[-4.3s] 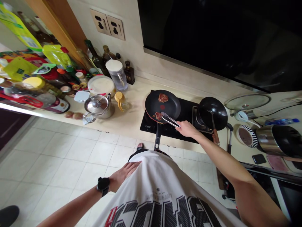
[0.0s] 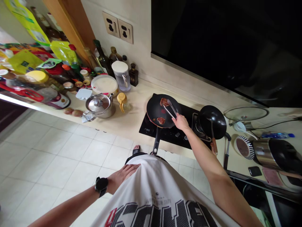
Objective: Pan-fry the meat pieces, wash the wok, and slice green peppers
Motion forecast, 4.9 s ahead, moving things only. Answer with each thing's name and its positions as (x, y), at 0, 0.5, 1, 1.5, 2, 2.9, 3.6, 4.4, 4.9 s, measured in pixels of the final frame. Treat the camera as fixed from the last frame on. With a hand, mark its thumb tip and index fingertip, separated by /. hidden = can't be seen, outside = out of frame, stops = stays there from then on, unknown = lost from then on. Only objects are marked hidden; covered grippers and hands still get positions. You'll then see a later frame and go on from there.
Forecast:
metal tongs: (170, 109) (173, 109) (184, 114) (171, 119) (158, 125) (190, 134) (187, 136) stops
left hand: (131, 186)/(143, 171) (131, 187)/(143, 170) (125, 175)/(134, 162) (170, 148)/(169, 146) (157, 148)/(156, 146) (170, 145)/(168, 146) (171, 129)/(169, 131) (156, 149)/(156, 145) (155, 149)/(156, 142)
right hand: (173, 118)/(176, 117) (176, 118)/(179, 116) (186, 124)/(184, 123) (170, 136)/(165, 131) (176, 134)/(180, 134) (186, 140)/(183, 141) (183, 145)/(181, 142) (186, 143)/(181, 142) (185, 143)/(180, 142)

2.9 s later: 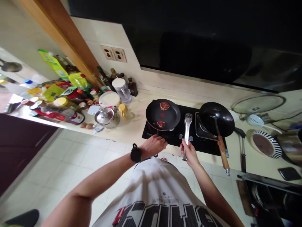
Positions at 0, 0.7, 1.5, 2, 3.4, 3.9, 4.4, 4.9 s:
metal tongs: (187, 134) (185, 136) (184, 136) (183, 136) (178, 130) (172, 125) (171, 125) (174, 122)
left hand: (166, 146)/(165, 147) (164, 130)/(163, 132) (155, 151)/(156, 148) (156, 152)/(156, 145) (157, 155)/(157, 145) stops
right hand: (182, 140)/(182, 141) (181, 145)/(181, 143) (184, 143)/(181, 143) (183, 143)/(180, 143) (179, 139)/(180, 137) (177, 133)/(178, 131) (177, 132)/(179, 129) (179, 131)/(182, 126)

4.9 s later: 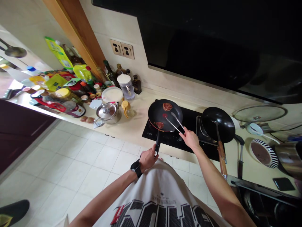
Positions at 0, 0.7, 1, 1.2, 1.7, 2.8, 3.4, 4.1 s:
metal tongs: (176, 124) (179, 133) (179, 133) (179, 133) (178, 133) (180, 125) (174, 113) (174, 113)
left hand: (157, 155)/(157, 145) (157, 155)/(157, 145) (157, 155)/(156, 145) (157, 155)/(156, 145) (157, 155)/(156, 144) (158, 153)/(156, 146) (159, 149)/(156, 144) (159, 148)/(156, 144)
right hand: (180, 133)/(183, 128) (180, 142)/(181, 143) (179, 142)/(181, 143) (179, 143)/(180, 142) (178, 142)/(180, 143) (181, 136)/(185, 131) (184, 122)/(182, 115) (182, 122)/(180, 117)

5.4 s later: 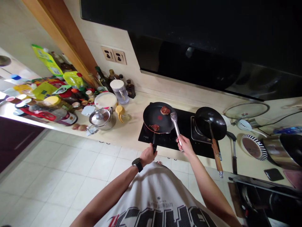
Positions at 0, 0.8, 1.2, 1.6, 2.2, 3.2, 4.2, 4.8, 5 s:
metal tongs: (176, 128) (175, 133) (175, 134) (175, 133) (175, 133) (172, 117) (163, 116) (161, 113) (159, 113)
rounder meat piece: (165, 110) (165, 110) (165, 110) (165, 110) (165, 110) (163, 110) (154, 108) (152, 107) (150, 107)
right hand: (177, 135)/(177, 139) (176, 142)/(176, 145) (176, 142)/(176, 146) (176, 142)/(176, 145) (176, 142)/(176, 145) (171, 121)/(172, 122) (164, 118)/(164, 121) (163, 121)/(164, 121) (162, 120)/(162, 120)

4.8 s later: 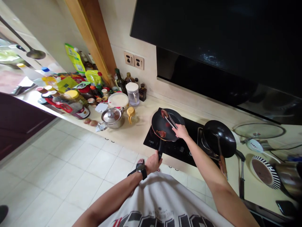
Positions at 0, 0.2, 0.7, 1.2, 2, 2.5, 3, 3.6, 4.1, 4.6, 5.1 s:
metal tongs: (170, 120) (168, 120) (169, 120) (170, 119) (165, 123) (167, 122) (167, 123) (167, 121) (163, 115) (166, 118) (165, 125)
rounder meat piece: (164, 113) (161, 114) (162, 114) (162, 114) (159, 117) (158, 117) (156, 118) (155, 119) (154, 118) (155, 119) (156, 117)
right hand: (171, 129)/(172, 128) (171, 128)/(171, 127) (171, 128)/(172, 127) (171, 127)/(171, 125) (167, 130)/(168, 129) (170, 129)/(170, 128) (171, 129)/(170, 128) (172, 125)/(171, 125) (168, 119)/(170, 118) (171, 122)/(171, 121) (167, 131)/(167, 130)

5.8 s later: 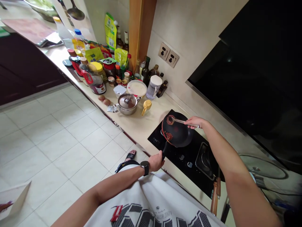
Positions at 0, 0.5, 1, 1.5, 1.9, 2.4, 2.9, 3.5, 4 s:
metal tongs: (183, 122) (188, 131) (185, 126) (191, 129) (188, 128) (191, 130) (188, 127) (184, 126) (181, 127)
rounder meat piece: (170, 120) (176, 121) (178, 120) (181, 122) (180, 122) (182, 123) (182, 123) (173, 119) (171, 120)
right hand: (183, 124)/(185, 125) (188, 132)/(189, 134) (185, 134)/(185, 134) (193, 137)/(194, 138) (189, 136)/(190, 137) (192, 138)/(193, 139) (188, 134)/(189, 135) (183, 132)/(184, 133) (182, 134)/(183, 135)

